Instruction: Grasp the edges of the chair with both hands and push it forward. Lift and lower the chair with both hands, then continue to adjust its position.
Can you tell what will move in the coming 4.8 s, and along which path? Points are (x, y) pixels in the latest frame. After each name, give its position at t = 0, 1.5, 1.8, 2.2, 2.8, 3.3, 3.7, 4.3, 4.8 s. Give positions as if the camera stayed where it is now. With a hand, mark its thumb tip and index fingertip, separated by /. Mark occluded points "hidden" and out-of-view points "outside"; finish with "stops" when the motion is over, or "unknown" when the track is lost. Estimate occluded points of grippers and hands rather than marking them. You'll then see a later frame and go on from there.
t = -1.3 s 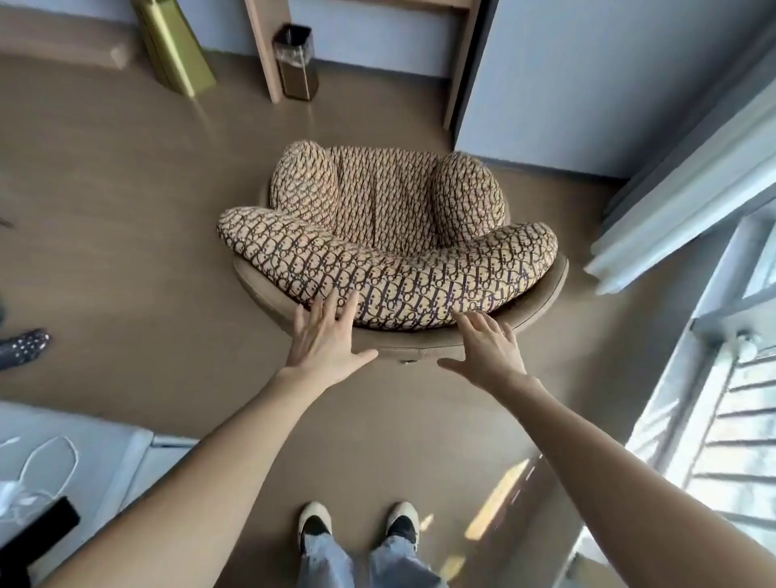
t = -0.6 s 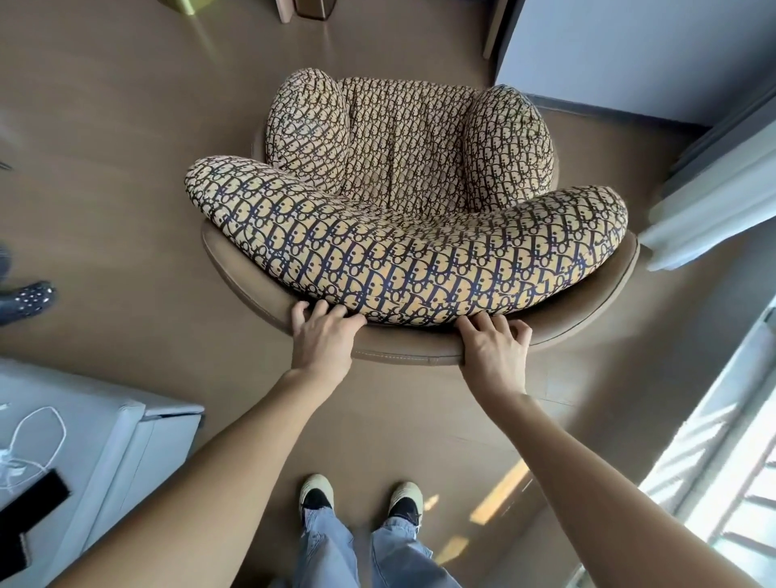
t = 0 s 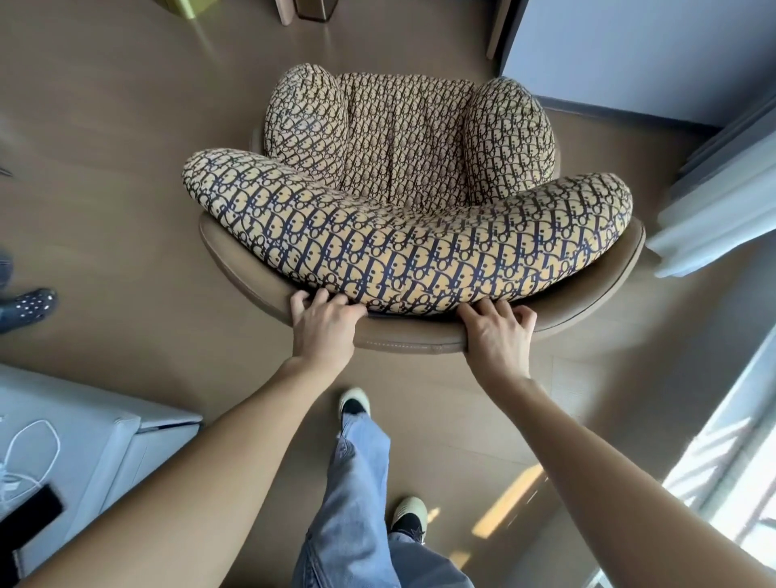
patterned swivel armchair: (410, 221) (414, 42) (410, 8) outside outside outside outside outside outside
left hand: (331, 326)/(361, 310) (355, 90)/(377, 84) (355, 52)/(377, 47) (358, 12)/(378, 5) outside outside outside outside outside
right hand: (480, 335)/(468, 321) (461, 100)/(455, 86) (456, 59)/(450, 49) (452, 20)/(446, 7) outside outside outside outside outside

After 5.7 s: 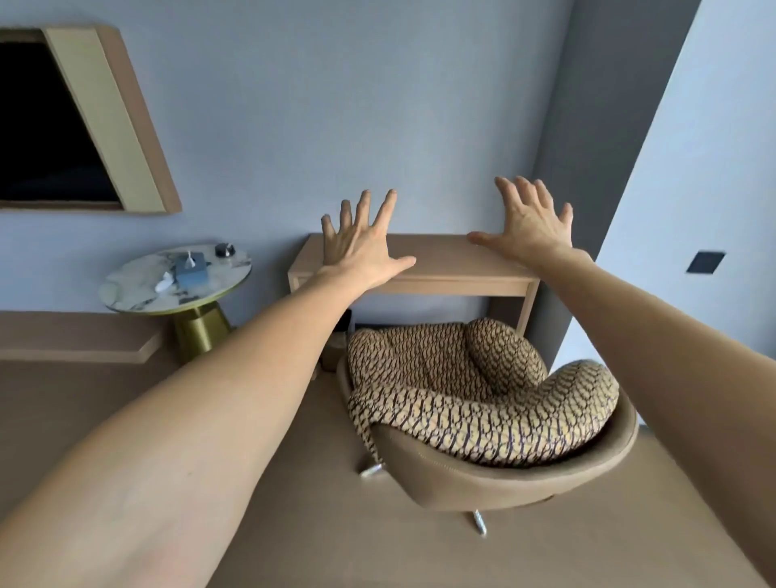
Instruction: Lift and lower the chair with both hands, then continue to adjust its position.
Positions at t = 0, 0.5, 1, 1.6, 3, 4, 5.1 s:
patterned swivel armchair: (475, 412) (475, 412) (447, 393) (420, 389) (404, 387) (391, 362) (408, 367)
left hand: (415, 260)/(389, 191) (364, 402)/(371, 355) (349, 416)/(369, 391) (330, 384)/(349, 373) (356, 350)/(366, 356) (328, 333)/(343, 334) (433, 399)/(441, 392)
right hand: (468, 236)/(501, 179) (393, 399)/(415, 368) (350, 399)/(375, 392) (339, 406)/(356, 402) (347, 379)/(358, 377) (334, 338)/(336, 341) (398, 410)/(406, 398)

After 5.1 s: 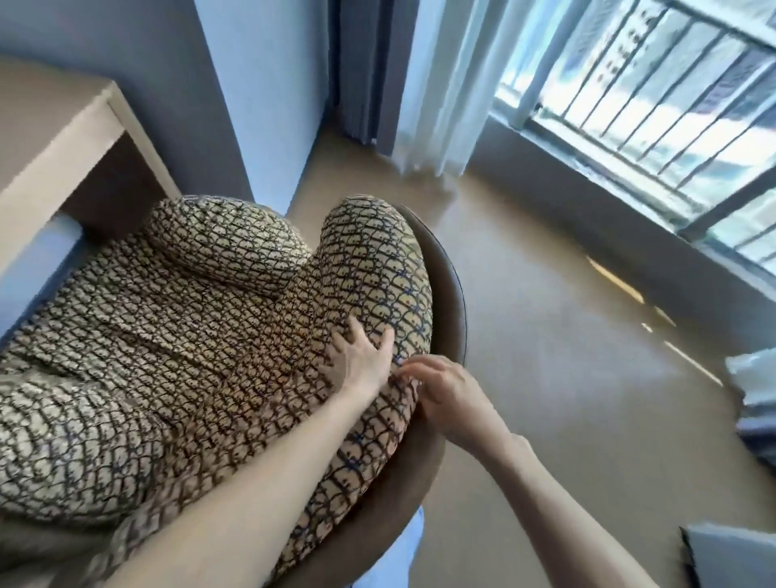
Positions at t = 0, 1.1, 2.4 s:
patterned swivel armchair: (255, 364) (335, 342) (267, 301)
left hand: (388, 329)/(350, 318) (385, 426)/(340, 428) (303, 354)/(261, 356)
right hand: (426, 387)/(401, 371) (431, 323)/(395, 296) (337, 259)/(304, 245)

